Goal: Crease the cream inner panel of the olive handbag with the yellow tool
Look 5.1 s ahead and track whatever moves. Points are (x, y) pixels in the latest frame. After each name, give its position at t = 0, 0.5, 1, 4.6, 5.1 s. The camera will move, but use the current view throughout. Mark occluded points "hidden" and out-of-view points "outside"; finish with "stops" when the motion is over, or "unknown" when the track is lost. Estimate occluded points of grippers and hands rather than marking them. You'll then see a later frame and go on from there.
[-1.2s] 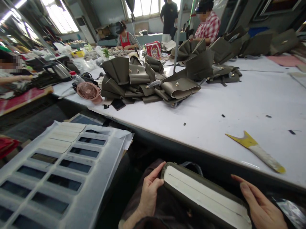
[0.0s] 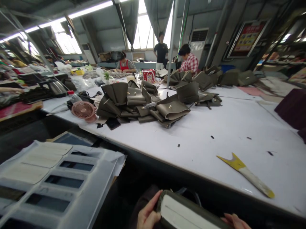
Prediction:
olive handbag with cream inner panel: (189, 215) (195, 223) outside hidden outside

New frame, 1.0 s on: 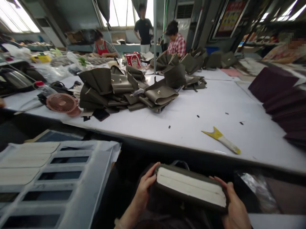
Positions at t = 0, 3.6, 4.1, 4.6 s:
olive handbag with cream inner panel: (190, 189) hidden (217, 183) (217, 183)
olive base panel with four studs: hidden outside (196, 203) (191, 186)

